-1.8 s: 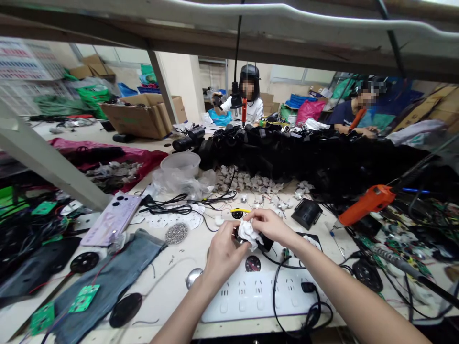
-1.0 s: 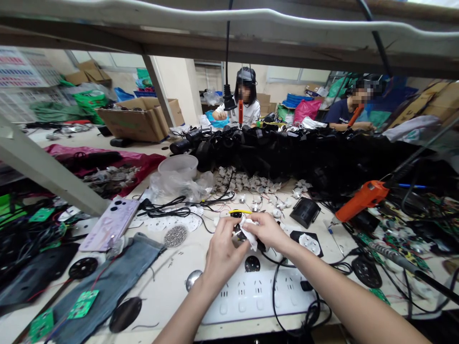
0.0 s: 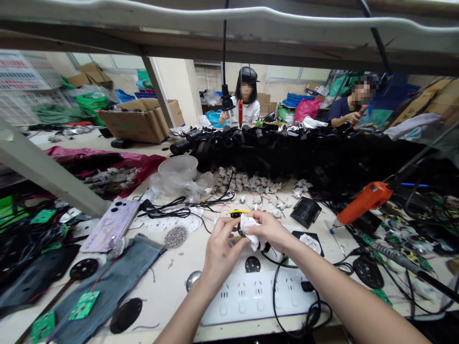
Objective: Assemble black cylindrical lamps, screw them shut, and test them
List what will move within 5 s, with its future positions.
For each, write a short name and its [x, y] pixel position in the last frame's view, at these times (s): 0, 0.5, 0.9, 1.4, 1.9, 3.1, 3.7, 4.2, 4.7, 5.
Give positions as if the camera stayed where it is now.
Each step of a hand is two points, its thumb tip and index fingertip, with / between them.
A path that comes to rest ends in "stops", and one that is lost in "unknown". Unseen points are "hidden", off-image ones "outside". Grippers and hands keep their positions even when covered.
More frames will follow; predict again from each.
crumpled white tissue: [250, 228] [251, 228] [253, 231] [257, 229] [257, 232] [257, 232] [256, 235] [255, 237] [258, 231] [259, 228]
black perforated disc: [241, 229] [242, 230] [245, 233] [247, 226] [250, 232] [248, 233] [246, 239] [245, 244] [241, 234] [246, 237]
left hand: [245, 236]/[243, 219] [244, 236]/[246, 218] [246, 239]/[249, 222] [254, 242]/[243, 219] [251, 239]/[247, 222] [251, 243]/[244, 227] [244, 239]/[238, 234] [244, 240]/[237, 246] [238, 235]/[232, 241] [244, 236]/[236, 244]
right hand: [242, 229]/[245, 224] [243, 235]/[242, 226] [244, 231]/[244, 233] [247, 222]/[251, 227] [248, 229]/[249, 233] [247, 229]/[249, 230] [243, 238]/[254, 236] [243, 242]/[253, 240] unknown

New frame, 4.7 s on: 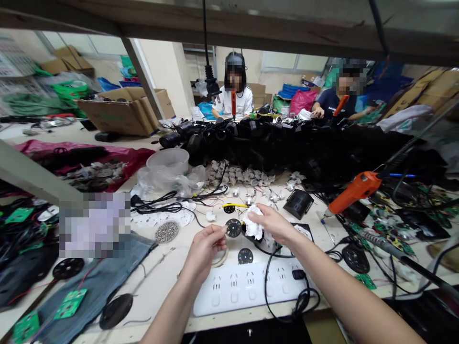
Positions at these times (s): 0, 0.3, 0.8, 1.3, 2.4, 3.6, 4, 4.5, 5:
crumpled white tissue: [250, 224] [251, 221] [248, 232] [252, 231] [255, 243] [244, 219] [244, 225] [245, 232] [249, 216]
black perforated disc: [233, 227] [238, 230] [239, 231] [241, 229] [245, 230] [242, 233] [242, 236] [243, 241] [213, 238]
left hand: [229, 229]/[223, 235] [235, 230]/[228, 237] [238, 228]/[233, 235] [238, 226]/[233, 232] [242, 229]/[236, 236] [237, 230]/[232, 239] [239, 230]/[234, 238] [243, 235]/[237, 242] [212, 238]/[204, 248]

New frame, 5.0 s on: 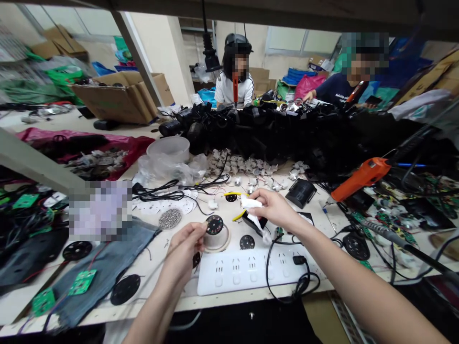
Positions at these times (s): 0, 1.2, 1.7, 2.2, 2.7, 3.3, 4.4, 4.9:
crumpled white tissue: [250, 204] [203, 211] stops
black perforated disc: [214, 225] [250, 204] [282, 211] [286, 215] [285, 217] [287, 215] [315, 230] [313, 231]
round white LED module: hidden hidden [297, 213] [296, 219] [294, 220] [296, 220] [300, 223] [299, 223]
left hand: [214, 225]/[206, 234] [257, 200]/[248, 205] [281, 207]/[272, 213] [286, 210]/[276, 217] [284, 211]/[274, 218] [283, 211]/[272, 218] [300, 232]/[302, 218] [298, 232]/[301, 218]
right hand: [248, 212]/[246, 203] [295, 215]/[291, 215] [289, 219]/[291, 204] [283, 224]/[285, 205] [282, 225]/[283, 209] [287, 222]/[289, 206] [317, 238]/[316, 229] [317, 238]/[316, 229]

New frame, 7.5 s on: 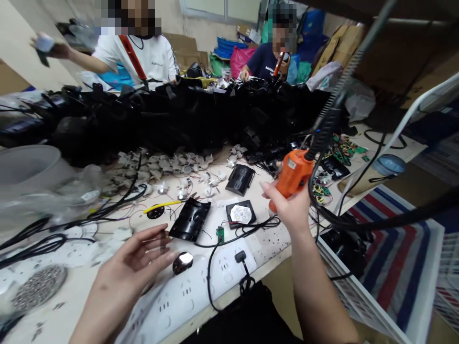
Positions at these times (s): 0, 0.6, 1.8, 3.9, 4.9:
black perforated disc: [165, 241] [149, 250] outside stops
black perforated disc: [155, 211] [155, 211] [155, 211] [154, 212] [126, 238]
orange electric screwdriver: [290, 178] [259, 197] [245, 168] stops
left hand: [175, 247]/[165, 228] [164, 255]/[156, 235] outside/[137, 316] [152, 219]/[154, 208] [134, 247]/[126, 229]
right hand: [263, 183]/[276, 168] [216, 214]/[224, 199] [251, 183]/[265, 172] [153, 205]/[159, 200] [139, 223]/[136, 221]

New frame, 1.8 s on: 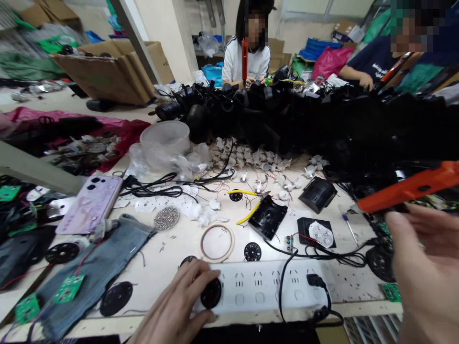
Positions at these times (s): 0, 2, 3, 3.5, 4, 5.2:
crumpled white tissue: [207, 215] hidden hidden [198, 211] [193, 197] [221, 242]
black perforated disc: [235, 195] [234, 194] [227, 210] [167, 230] [183, 235] [216, 262]
left hand: [203, 308]/[221, 275] [232, 198]/[234, 190] [232, 220]/[227, 201] [160, 231]/[180, 228] [173, 233]/[196, 234] [213, 251]/[224, 248]
right hand: [381, 210]/[410, 204] [233, 187]/[236, 184] [233, 200]/[233, 198] [200, 230]/[195, 220] [192, 210]/[200, 207] [224, 252]/[198, 256]

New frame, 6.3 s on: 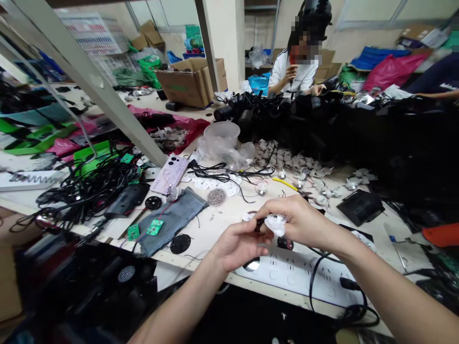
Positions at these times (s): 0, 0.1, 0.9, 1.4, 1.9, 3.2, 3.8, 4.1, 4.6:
crumpled white tissue: [275, 225] [279, 221] [276, 188] stops
black perforated disc: [260, 226] [259, 224] [266, 229] [282, 217] [335, 224] [352, 234] [319, 184] [317, 224] [300, 219]
orange electric screwdriver: [443, 234] [443, 234] [443, 234] outside outside outside outside outside outside
left hand: [259, 220]/[262, 227] [257, 222]/[262, 225] [270, 239]/[268, 222] [294, 223]/[276, 208] [349, 225]/[321, 214] [366, 246]/[347, 231] [329, 185]/[317, 182] [327, 234]/[313, 218] [313, 225]/[294, 216]
right hand: [273, 222]/[254, 226] [270, 218]/[260, 224] [336, 181]/[332, 173] [447, 200]/outside [457, 218]/[449, 215] outside outside outside [455, 270]/[449, 265]

